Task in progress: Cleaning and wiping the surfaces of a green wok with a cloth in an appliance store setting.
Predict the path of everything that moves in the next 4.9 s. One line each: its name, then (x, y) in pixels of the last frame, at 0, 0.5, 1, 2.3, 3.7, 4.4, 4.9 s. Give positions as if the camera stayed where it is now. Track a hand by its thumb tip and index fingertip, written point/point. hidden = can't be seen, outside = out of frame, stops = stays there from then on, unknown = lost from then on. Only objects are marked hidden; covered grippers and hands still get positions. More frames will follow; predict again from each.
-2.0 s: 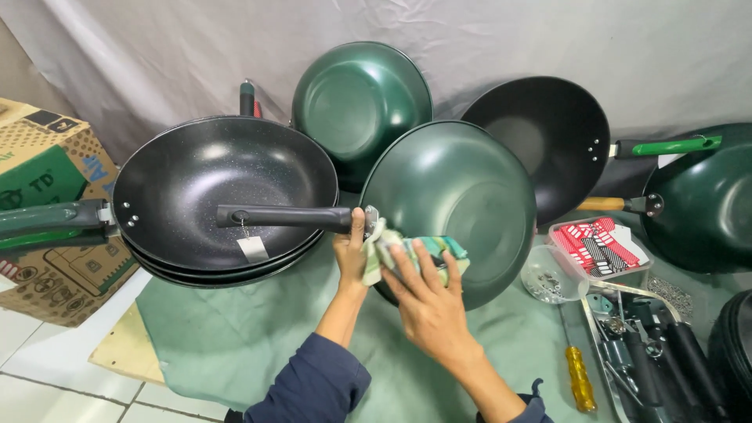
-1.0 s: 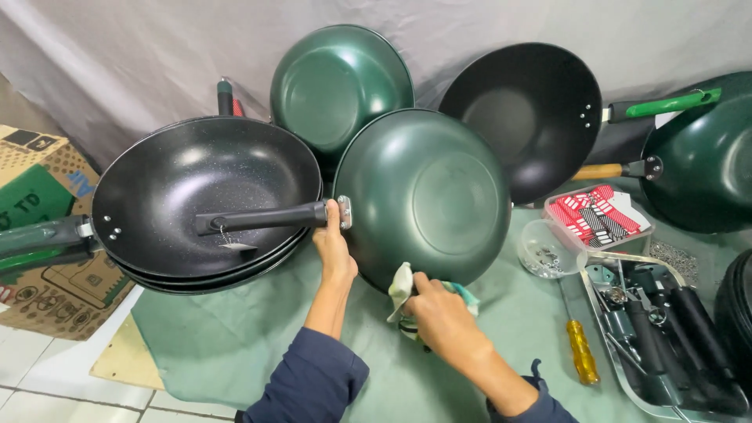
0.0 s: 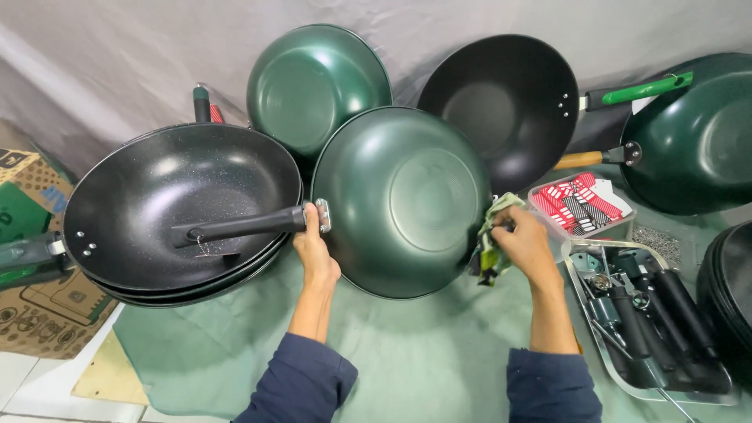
green wok with black handle: (401, 201) (409, 197) (420, 196) (419, 199) (415, 197) (408, 198) (403, 203)
green and white patterned cloth: (493, 237) (508, 184) (462, 195) (334, 185) (474, 149) (503, 197) (505, 213)
left hand: (310, 204)/(319, 209) (314, 205)/(322, 212) (318, 204)/(334, 218) (319, 201)/(336, 221) (318, 204)/(335, 216) (317, 201)/(328, 208) (314, 203)/(323, 208)
right hand: (495, 231)/(493, 224) (507, 207)/(511, 182) (449, 219)/(441, 207) (312, 211)/(309, 211) (454, 169)/(454, 151) (500, 216)/(504, 198) (504, 226)/(508, 213)

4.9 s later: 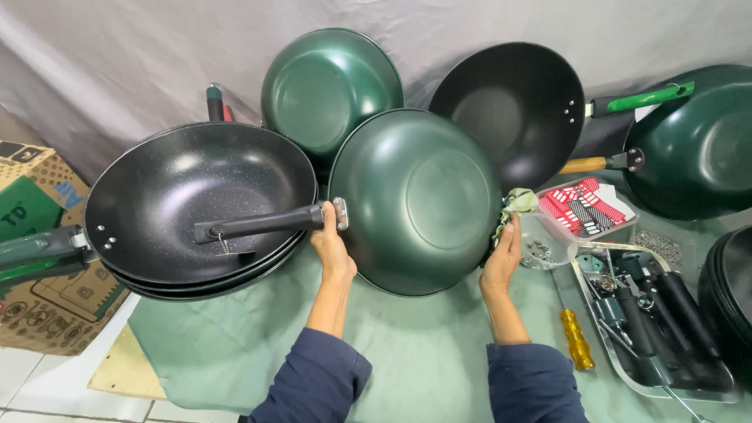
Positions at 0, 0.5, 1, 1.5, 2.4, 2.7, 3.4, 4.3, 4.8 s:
green and white patterned cloth: (512, 214) (440, 236) (469, 222) (402, 262) (505, 212) (502, 212) (479, 217) (504, 209) (438, 234)
right hand: (511, 227)/(515, 214) (415, 270)/(416, 254) (449, 252)/(449, 237) (395, 289)/(384, 287) (489, 233)/(493, 217) (487, 235)/(493, 217) (463, 243)/(460, 225) (486, 233)/(490, 220) (414, 264)/(412, 252)

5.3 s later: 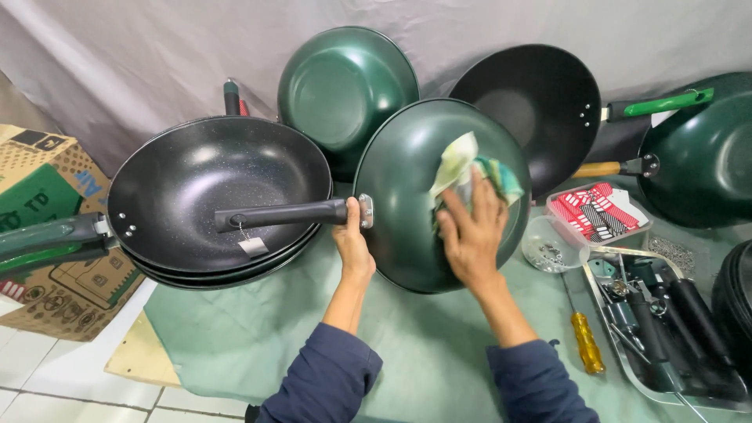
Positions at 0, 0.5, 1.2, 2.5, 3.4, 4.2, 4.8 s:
green wok with black handle: (442, 195) (447, 194) (444, 197) (445, 196) (461, 199) (454, 195) (451, 194)
green and white patterned cloth: (472, 176) (404, 162) (425, 106) (479, 149) (412, 119) (557, 161) (515, 201)
left hand: (353, 196)/(365, 206) (351, 199)/(362, 201) (351, 197)/(368, 208) (354, 196)/(367, 208) (361, 202)/(374, 220) (359, 199)/(369, 211) (356, 198)/(369, 211)
right hand: (441, 212)/(444, 191) (383, 188)/(380, 185) (396, 127)/(397, 123) (440, 186)/(446, 166) (386, 157)/(388, 149) (558, 173)/(555, 165) (484, 225)/(491, 209)

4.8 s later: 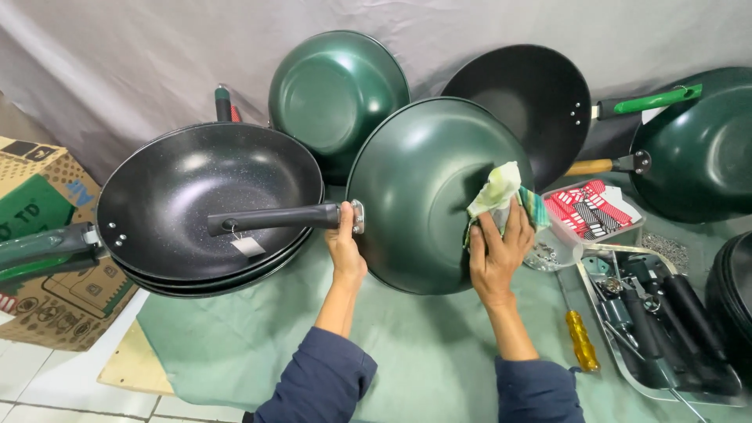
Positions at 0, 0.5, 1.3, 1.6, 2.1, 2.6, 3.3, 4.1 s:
green and white patterned cloth: (504, 201) (539, 211) (529, 215) (482, 222) (518, 216) (519, 213) (532, 218) (525, 218)
right hand: (474, 225)/(480, 209) (531, 229)/(538, 213) (510, 239)/(518, 220) (459, 252)/(460, 236) (495, 240)/(504, 222) (497, 240)/(505, 222) (516, 235)/(551, 216) (537, 242)/(559, 211)

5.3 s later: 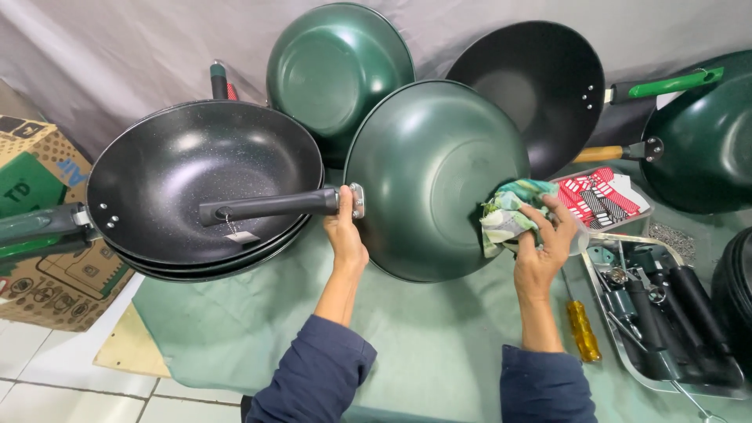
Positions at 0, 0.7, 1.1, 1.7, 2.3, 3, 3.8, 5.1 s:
green and white patterned cloth: (515, 213) (508, 205) (503, 236) (510, 214) (486, 212) (488, 217) (536, 223) (536, 211)
right hand: (527, 227)/(523, 205) (487, 223)/(516, 200) (531, 227)/(514, 219) (516, 217)/(543, 202) (508, 251)/(492, 200) (470, 236)/(494, 207) (545, 220)/(562, 213) (525, 220)/(531, 203)

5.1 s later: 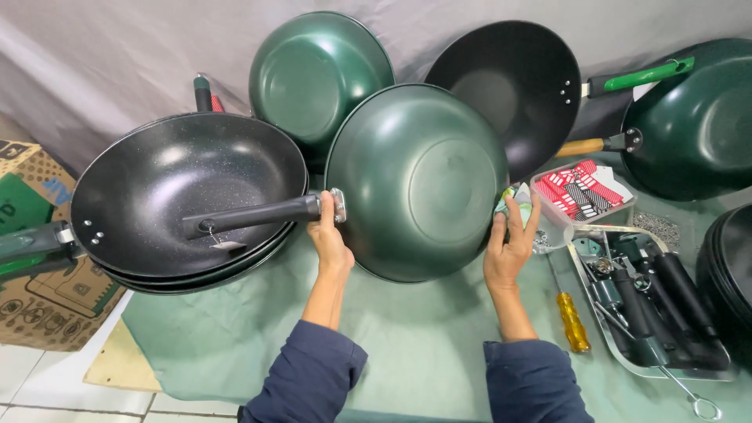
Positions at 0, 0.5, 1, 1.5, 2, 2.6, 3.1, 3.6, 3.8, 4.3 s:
green and white patterned cloth: (513, 206) (484, 214) (448, 230) (494, 214) (499, 215) (415, 254) (465, 222) (387, 258) (366, 233) (366, 251)
right hand: (504, 215)/(508, 197) (470, 229)/(463, 215) (425, 257)/(418, 241) (471, 234)/(471, 214) (482, 229)/(488, 212) (402, 281)/(383, 275) (448, 244)/(442, 227) (387, 290)/(363, 278) (370, 266)/(344, 256) (373, 280)/(344, 273)

